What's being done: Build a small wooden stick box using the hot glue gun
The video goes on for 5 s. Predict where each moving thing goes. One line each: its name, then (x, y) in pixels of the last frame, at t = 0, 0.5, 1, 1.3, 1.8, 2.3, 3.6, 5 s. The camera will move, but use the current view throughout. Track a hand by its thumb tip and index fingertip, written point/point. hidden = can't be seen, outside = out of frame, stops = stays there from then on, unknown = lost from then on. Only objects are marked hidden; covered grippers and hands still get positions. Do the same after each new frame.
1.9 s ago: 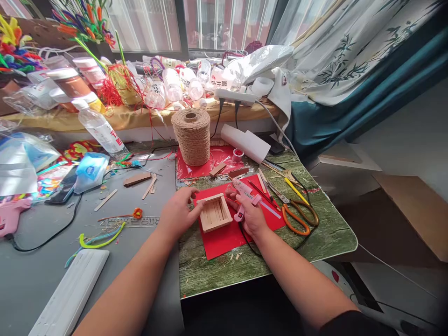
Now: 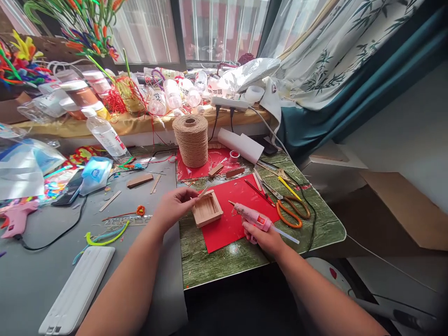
pink hot glue gun with red label: (255, 218) (248, 210) (241, 201) (275, 186) (266, 203) (248, 226) stops
short flat wooden stick: (201, 195) (206, 203) (218, 209) (201, 189) (207, 199) (209, 214) (213, 214) (215, 213)
left hand: (198, 198)/(197, 195) (205, 207)/(204, 206) (213, 211)/(208, 210) (200, 196)/(197, 194) (205, 203)/(203, 195) (208, 209)/(204, 202) (209, 214)/(208, 215) (209, 216)/(208, 218)

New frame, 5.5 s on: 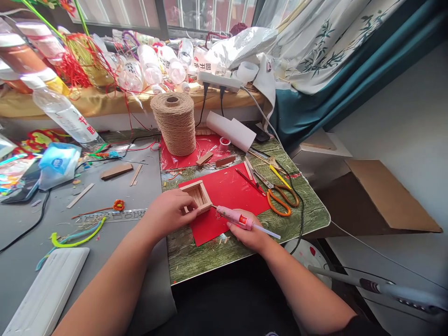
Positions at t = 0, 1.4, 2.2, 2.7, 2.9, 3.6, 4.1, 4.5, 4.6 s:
small wooden stick box: (196, 199) (197, 198) (198, 198) (195, 200) (189, 197) (188, 208) stops
pink hot glue gun with red label: (235, 218) (233, 205) (235, 203) (237, 200) (238, 201) (234, 209) (229, 214) stops
left hand: (198, 211)/(194, 213) (196, 210)/(192, 214) (199, 212)/(195, 211) (180, 215)/(185, 211) (186, 211)/(184, 211) (193, 202)/(203, 199) stops
right hand: (227, 224)/(221, 216) (221, 208)/(216, 201) (223, 207)/(220, 202) (228, 204)/(225, 204) (228, 204)/(226, 205) (224, 217)/(217, 203) (220, 222)/(213, 214) (221, 222)/(216, 219) (221, 222)/(217, 220)

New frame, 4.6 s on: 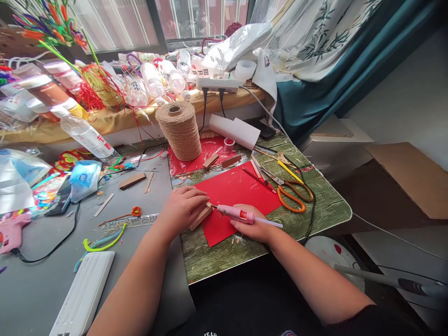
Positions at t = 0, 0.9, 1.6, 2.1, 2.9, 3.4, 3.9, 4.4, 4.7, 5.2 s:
pink hot glue gun with red label: (237, 214) hidden (238, 213) (240, 208) (239, 209) (240, 209) (239, 210) (241, 208) stops
left hand: (204, 204)/(210, 201) (205, 203)/(211, 199) (206, 202)/(213, 198) (207, 202)/(213, 199) (206, 201)/(212, 199) (206, 202)/(213, 199) (205, 202)/(213, 199) (203, 200)/(210, 193) (202, 195)/(197, 181) (210, 205)/(195, 188)

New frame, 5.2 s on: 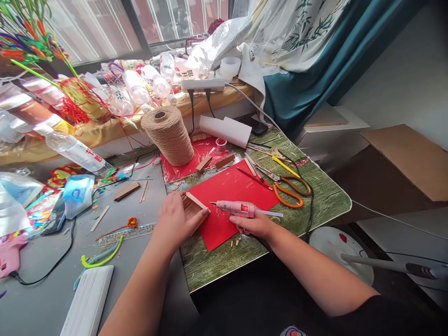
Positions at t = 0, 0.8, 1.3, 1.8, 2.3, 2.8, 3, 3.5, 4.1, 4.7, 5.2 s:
small wooden stick box: (195, 210) (195, 209) (194, 209) (195, 209) (195, 208) (196, 212) (196, 212) (196, 212) (193, 202) (195, 203) (183, 199)
pink hot glue gun with red label: (237, 208) (236, 209) (236, 208) (236, 209) (236, 209) (237, 208) (237, 207) (238, 206) (252, 190) (248, 191) (245, 190)
left hand: (204, 210)/(188, 194) (207, 210)/(191, 192) (206, 210)/(192, 192) (207, 211)/(192, 192) (207, 212)/(190, 191) (197, 207)/(204, 203) (205, 211)/(209, 206) (203, 210)/(208, 206) (193, 218)/(183, 183) (198, 222)/(172, 190) (201, 214)/(156, 196)
right hand: (229, 218)/(218, 204) (228, 219)/(217, 205) (228, 219)/(218, 205) (228, 219)/(218, 205) (228, 219)/(218, 204) (228, 218)/(218, 203) (228, 217)/(218, 203) (229, 216)/(220, 203) (238, 193)/(232, 184) (252, 207)/(255, 194) (193, 228)/(204, 183)

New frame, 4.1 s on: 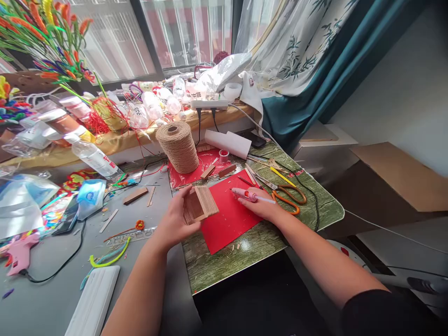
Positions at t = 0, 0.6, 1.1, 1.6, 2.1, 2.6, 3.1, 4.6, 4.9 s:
left hand: (200, 220)/(193, 186) (205, 222)/(185, 191) (207, 215)/(171, 196) (193, 205)/(185, 185) (188, 207)/(187, 188) (186, 203)/(185, 186) (186, 201)/(186, 185) (192, 195)/(197, 190) (192, 195)/(197, 189)
right hand: (240, 199)/(234, 190) (253, 211)/(255, 200) (202, 225)/(212, 186) (211, 200)/(208, 184) (210, 205)/(206, 185) (210, 206)/(206, 184) (211, 199)/(208, 182) (210, 191)/(206, 187) (210, 193)/(205, 190)

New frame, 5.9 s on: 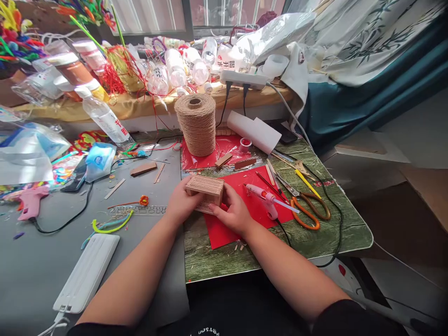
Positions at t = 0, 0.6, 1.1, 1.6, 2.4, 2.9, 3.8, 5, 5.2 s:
black smartphone: (285, 134) (285, 134) (285, 134) (285, 134) (285, 134) (294, 130) (314, 162) (312, 164) (317, 164)
left hand: (207, 193)/(204, 182) (208, 196)/(204, 183) (209, 193)/(204, 182) (206, 188)/(204, 181) (206, 195)/(202, 182) (206, 188)/(199, 178) (206, 184)/(200, 177) stops
right hand: (209, 208)/(212, 183) (209, 203)/(211, 184) (215, 201)/(212, 185) (222, 190)/(213, 185) (279, 140)/(280, 131) (295, 140)/(296, 135) (317, 164)/(303, 160) (321, 162)/(305, 159) (332, 159)/(309, 158)

